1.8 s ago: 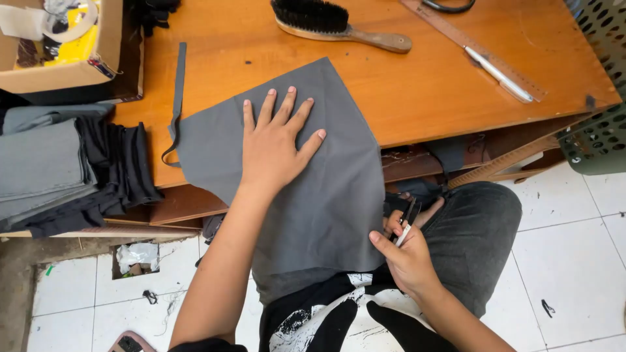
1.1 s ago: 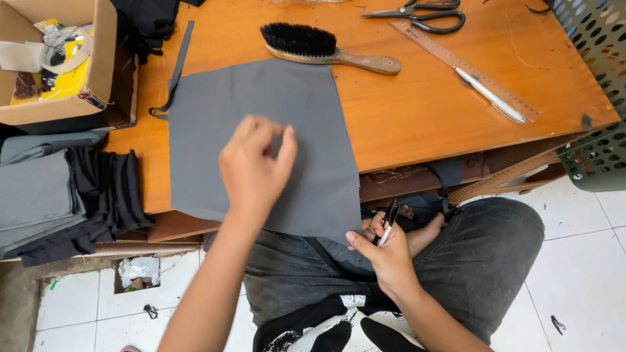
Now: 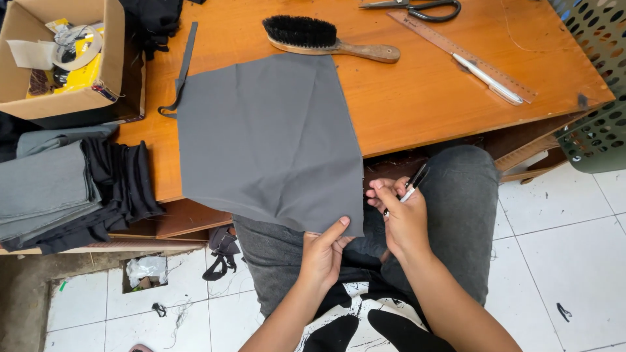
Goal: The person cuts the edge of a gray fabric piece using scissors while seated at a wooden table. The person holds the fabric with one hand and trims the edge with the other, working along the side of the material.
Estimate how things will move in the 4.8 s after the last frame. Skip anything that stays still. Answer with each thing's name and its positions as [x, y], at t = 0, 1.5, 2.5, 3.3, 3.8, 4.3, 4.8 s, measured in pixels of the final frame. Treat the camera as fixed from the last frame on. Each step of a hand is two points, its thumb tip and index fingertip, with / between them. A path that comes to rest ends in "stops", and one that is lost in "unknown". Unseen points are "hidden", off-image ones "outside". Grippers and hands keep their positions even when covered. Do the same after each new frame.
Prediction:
small thread snips with white handle: [413, 185] [377, 201] [376, 202] [378, 206] [384, 217] [377, 210] [378, 205]
left hand: [350, 221]/[343, 208] [365, 207]/[353, 194] [366, 207]/[350, 193] [366, 204]/[361, 203] [368, 211]/[353, 199] [368, 210]/[355, 201] [374, 211]/[364, 204]
right hand: [378, 183]/[400, 194] [386, 199]/[372, 238] [386, 199]/[370, 235] [387, 203]/[369, 234] [397, 206]/[374, 216] [384, 206]/[370, 222] [385, 203]/[368, 221]

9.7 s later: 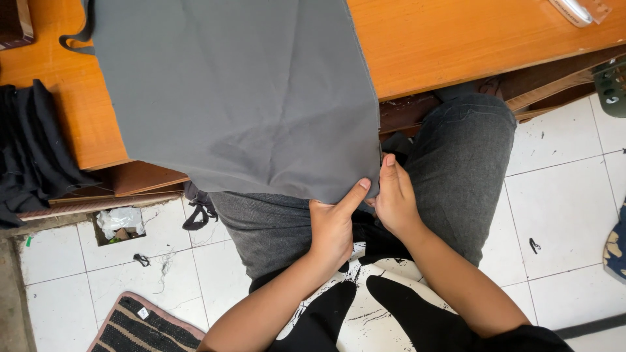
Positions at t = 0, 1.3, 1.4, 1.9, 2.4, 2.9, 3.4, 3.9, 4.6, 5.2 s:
gray fabric piece: [243, 78] [242, 78] [242, 78] [242, 79] [242, 78] [242, 78] [241, 79] [248, 81] [199, 48] [209, 42]
small thread snips with white handle: [381, 158] [382, 155] [382, 155] [382, 155] [383, 155] [382, 155] [380, 154] [396, 162] [375, 132] [393, 126]
left hand: [371, 179]/[357, 164] [372, 180]/[354, 162] [372, 179]/[354, 162] [373, 181]/[354, 162] [372, 181]/[354, 162] [372, 180]/[354, 162] [370, 184]/[353, 169] [376, 266]/[367, 262] [304, 45]/outside [308, 18]/outside
right hand: [394, 153]/[362, 177] [396, 151]/[370, 178] [396, 151]/[370, 177] [397, 149]/[371, 178] [398, 150]/[372, 178] [399, 149]/[373, 179] [398, 140]/[375, 172] [377, 159]/[379, 168] [354, 133]/[359, 142] [374, 132]/[370, 130]

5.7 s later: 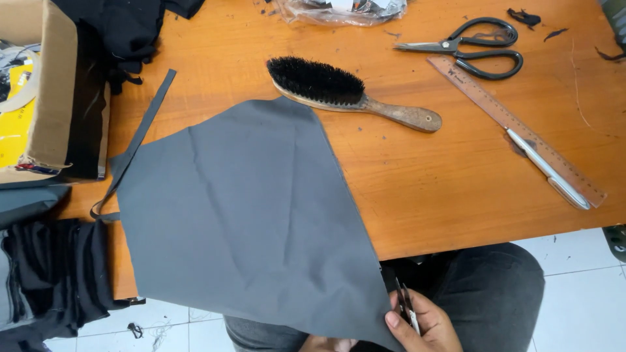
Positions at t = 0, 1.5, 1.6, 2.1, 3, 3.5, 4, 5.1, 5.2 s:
gray fabric piece: [249, 220] [279, 212] [278, 212] [268, 213] stops
small thread snips with white handle: [407, 307] [403, 313] [402, 312] [402, 311] [400, 312] [399, 311] [401, 320] stops
left hand: [362, 307]/[375, 324] [405, 263]/[385, 232] [405, 264]/[381, 235] [387, 288]/[359, 263] [386, 292]/[365, 271] [385, 294]/[363, 272] [388, 297]/[382, 301] [387, 298]/[374, 287] [386, 297]/[373, 288]
right hand: [387, 312]/[388, 308] [394, 302]/[369, 290] [395, 302]/[369, 290] [408, 299]/[368, 286] [408, 303]/[371, 292] [408, 304]/[369, 299] [407, 307]/[372, 302] [408, 310]/[372, 316] [408, 312]/[373, 318]

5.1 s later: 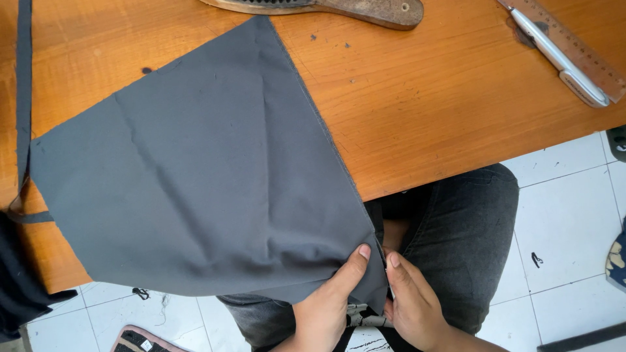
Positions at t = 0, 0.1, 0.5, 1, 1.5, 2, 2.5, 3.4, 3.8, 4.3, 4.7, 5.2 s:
small thread snips with white handle: [384, 262] [383, 262] [383, 262] [384, 261] [385, 262] [384, 260] [384, 259] [383, 255] [382, 253] stops
left hand: [364, 246]/[349, 236] [363, 245]/[348, 237] [362, 245]/[347, 236] [363, 248]/[349, 236] [363, 248]/[350, 238] [367, 250]/[352, 235] [366, 251]/[352, 237] [366, 250]/[354, 240] [367, 251]/[356, 239] [367, 252]/[358, 241] [369, 254]/[359, 240] [370, 256]/[365, 242]
right hand: [391, 252]/[354, 262] [391, 253]/[355, 263] [389, 254]/[363, 277] [389, 251]/[368, 277] [391, 250]/[362, 267] [392, 250]/[357, 262] [391, 251]/[356, 261] [392, 248]/[358, 263] [389, 246]/[349, 251] [389, 246]/[349, 247] [388, 244]/[352, 251] [389, 243]/[355, 259]

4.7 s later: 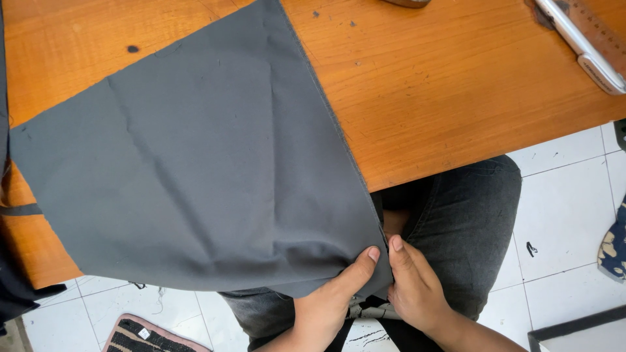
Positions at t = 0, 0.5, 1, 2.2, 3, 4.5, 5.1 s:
right hand: [392, 237]/[354, 244] [393, 236]/[357, 251] [393, 237]/[359, 256] [391, 231]/[358, 255] [392, 231]/[366, 262] [393, 227]/[358, 249] [390, 225]/[350, 237]

